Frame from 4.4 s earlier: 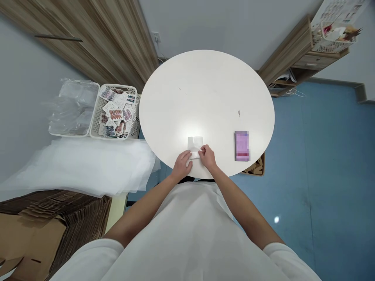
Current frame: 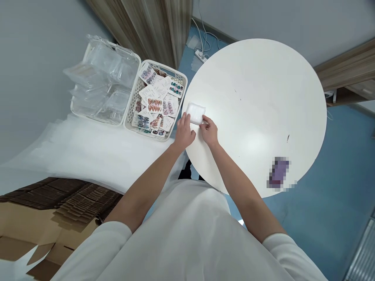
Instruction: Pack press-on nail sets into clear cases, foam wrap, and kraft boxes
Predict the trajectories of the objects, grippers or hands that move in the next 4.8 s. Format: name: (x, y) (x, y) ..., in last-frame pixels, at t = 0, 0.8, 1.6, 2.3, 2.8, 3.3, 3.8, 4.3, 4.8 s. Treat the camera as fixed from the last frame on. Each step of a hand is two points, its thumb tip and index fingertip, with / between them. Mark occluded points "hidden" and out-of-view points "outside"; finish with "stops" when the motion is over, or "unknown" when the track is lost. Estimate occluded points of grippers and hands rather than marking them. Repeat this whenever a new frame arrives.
brown kraft mailer box: (35, 230) (35, 230) (35, 230) (35, 230) (56, 229) (44, 236) (44, 233) (26, 252) (52, 247)
left hand: (192, 131)/(191, 115) (200, 158)/(194, 141) (183, 228)/(172, 206) (92, 252)/(82, 243) (94, 247)/(86, 236) (74, 261)/(84, 243) (72, 262)/(86, 248) outside/(62, 269) outside/(91, 263)
right hand: (202, 124)/(202, 116) (225, 159)/(226, 148) (206, 195)/(201, 189) (112, 240)/(98, 237) (86, 230)/(90, 223) (58, 245)/(61, 232) (97, 231)/(73, 219) (65, 263)/(51, 238) (79, 254)/(78, 235)

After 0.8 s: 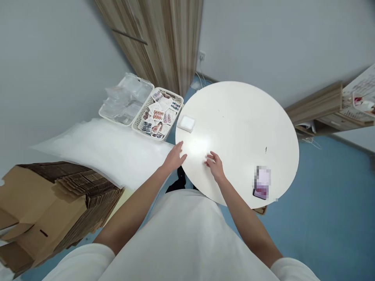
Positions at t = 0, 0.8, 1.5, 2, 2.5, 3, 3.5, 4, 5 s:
brown kraft mailer box: (35, 215) (35, 215) (35, 215) (40, 212) (27, 216) (29, 212) (8, 223) (32, 221) (193, 187)
left hand: (186, 155)/(183, 142) (162, 215)/(155, 197) (68, 235)/(61, 227) (71, 233)/(66, 223) (49, 240)/(62, 229) (46, 243)/(62, 235) (15, 266)/(36, 245) (52, 263)/(66, 241) (164, 212)/(161, 199)
right hand: (208, 159)/(210, 152) (188, 189)/(185, 184) (92, 221)/(81, 214) (74, 205)/(78, 202) (51, 205)/(56, 199) (82, 210)/(71, 187) (50, 224)/(57, 185) (66, 216)/(70, 202) (228, 207)/(224, 190)

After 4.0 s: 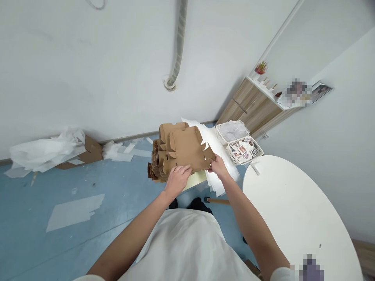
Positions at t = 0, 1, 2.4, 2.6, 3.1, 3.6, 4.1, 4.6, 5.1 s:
brown kraft mailer box: (190, 150) (276, 211) (286, 222) (287, 223) (282, 223) (280, 220) (282, 221) (282, 221) (273, 217)
left hand: (190, 175)/(194, 171) (246, 207)/(242, 198) (264, 208)/(262, 201) (266, 215)/(266, 201) (262, 222)/(265, 226) (263, 223)/(264, 226) (263, 224)/(279, 217) (263, 223)/(279, 218) (250, 207)/(253, 195)
right hand: (209, 160)/(207, 155) (307, 245)/(299, 231) (296, 258)/(294, 251) (298, 255)/(299, 251) (299, 230)/(296, 228) (298, 233)/(294, 232) (296, 235)/(292, 231) (271, 243)/(284, 223) (267, 239)/(281, 221)

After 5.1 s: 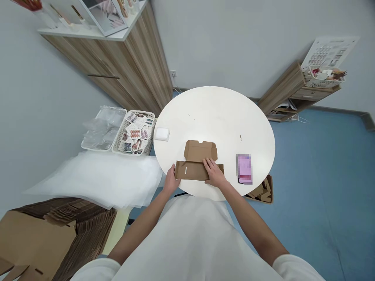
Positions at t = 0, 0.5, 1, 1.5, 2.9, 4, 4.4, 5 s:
left hand: (179, 178)/(175, 165) (187, 176)/(182, 164) (184, 171)/(183, 167) (181, 168)/(181, 169) (182, 173)/(181, 168) (184, 194)/(187, 164) stops
right hand: (206, 183)/(204, 160) (200, 184)/(199, 161) (197, 186)/(197, 164) (198, 191)/(197, 166) (197, 190)/(195, 171) (209, 184)/(209, 176) (206, 181)/(208, 177) (209, 182)/(210, 181)

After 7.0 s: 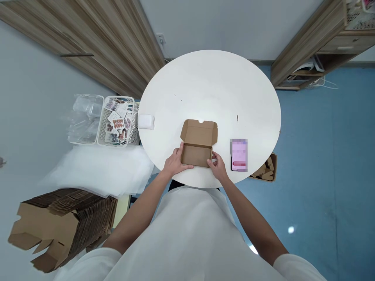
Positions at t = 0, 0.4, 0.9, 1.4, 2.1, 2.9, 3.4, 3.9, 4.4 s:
white foam-wrapped nail case: (146, 122) (146, 122) (146, 122) (143, 120) (153, 130) (196, 162) (196, 168) (187, 162) (187, 162)
left hand: (193, 166)/(182, 143) (176, 159)/(162, 143) (146, 135)/(141, 128) (145, 129)/(141, 119) (157, 137)/(155, 128) (191, 164)/(192, 156) (193, 165)/(196, 159) (181, 141)/(181, 140) (179, 140)/(179, 137)
right hand: (209, 160)/(213, 152) (207, 159)/(217, 147) (159, 146)/(162, 138) (146, 126)/(155, 118) (168, 139)/(170, 127) (204, 167)/(202, 159) (205, 160)/(204, 155) (212, 137)/(212, 138) (211, 137)/(212, 128)

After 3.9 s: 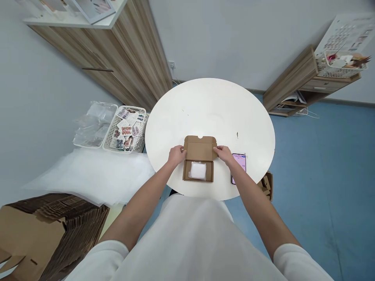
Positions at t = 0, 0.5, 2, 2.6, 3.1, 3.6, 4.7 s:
brown kraft mailer box: (199, 159) (199, 152) (199, 172) (199, 171) (199, 170) (197, 170) (194, 174)
left hand: (185, 151)/(185, 150) (184, 150)/(184, 147) (186, 169)/(187, 168) (190, 174)/(188, 167) (188, 175)/(183, 166) (187, 173)/(181, 165) (182, 185)/(182, 169)
right hand: (215, 149)/(214, 151) (214, 149)/(215, 141) (221, 178)/(214, 166) (214, 174)/(214, 169) (213, 175)/(214, 171) (211, 174)/(212, 174) (205, 189)/(209, 176)

